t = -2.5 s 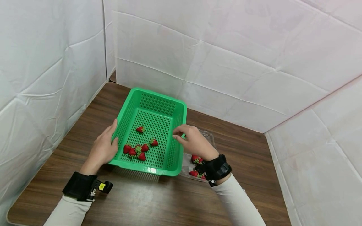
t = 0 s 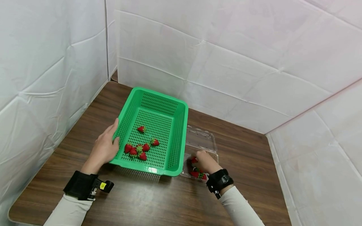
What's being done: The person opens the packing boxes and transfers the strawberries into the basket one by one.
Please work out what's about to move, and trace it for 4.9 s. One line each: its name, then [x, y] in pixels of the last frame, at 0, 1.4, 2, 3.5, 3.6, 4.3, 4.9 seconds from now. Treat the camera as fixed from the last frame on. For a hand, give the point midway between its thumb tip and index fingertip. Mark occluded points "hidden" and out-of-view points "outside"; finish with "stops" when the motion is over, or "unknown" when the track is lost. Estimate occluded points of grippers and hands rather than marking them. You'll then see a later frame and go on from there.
red strawberry: [195, 161] [193, 145] [181, 135] [152, 140] [151, 140] [144, 141] [136, 139]
right hand: [193, 160] [190, 146] [178, 139] [151, 143] [150, 143] [145, 143] [144, 146]

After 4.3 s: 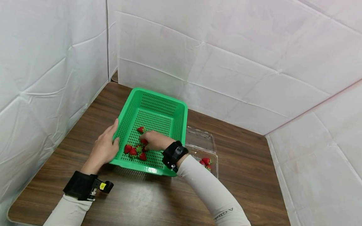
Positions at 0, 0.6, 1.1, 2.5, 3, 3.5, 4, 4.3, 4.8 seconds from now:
red strawberry: [144, 142] [136, 139] stops
right hand: [145, 143] [144, 146] [145, 145] [173, 141] [189, 146] [199, 156] [203, 158] stops

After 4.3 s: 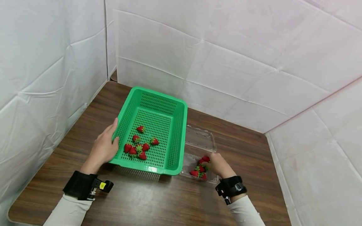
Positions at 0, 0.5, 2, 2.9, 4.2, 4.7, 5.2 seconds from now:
red strawberry: [206, 159] [205, 159] [202, 162] [203, 160] [188, 139] [178, 136] [167, 135]
right hand: [203, 158] [202, 158] [200, 161] [201, 159] [189, 140] [178, 136] [168, 136]

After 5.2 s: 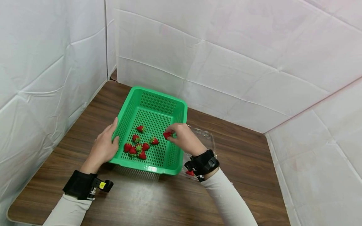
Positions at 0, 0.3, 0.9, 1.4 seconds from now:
red strawberry: [167, 135] [161, 134] [155, 134] [150, 135]
right hand: [167, 136] [162, 135] [156, 134] [152, 135]

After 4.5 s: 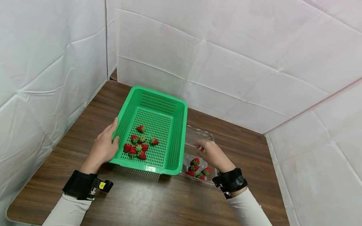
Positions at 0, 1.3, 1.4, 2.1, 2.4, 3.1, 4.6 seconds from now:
red strawberry: [196, 161] [196, 161] [196, 161] [196, 161] [197, 160] [198, 151] [172, 130]
right hand: [195, 149] [195, 159] [195, 160] [195, 161] [196, 161] [195, 152] [169, 132]

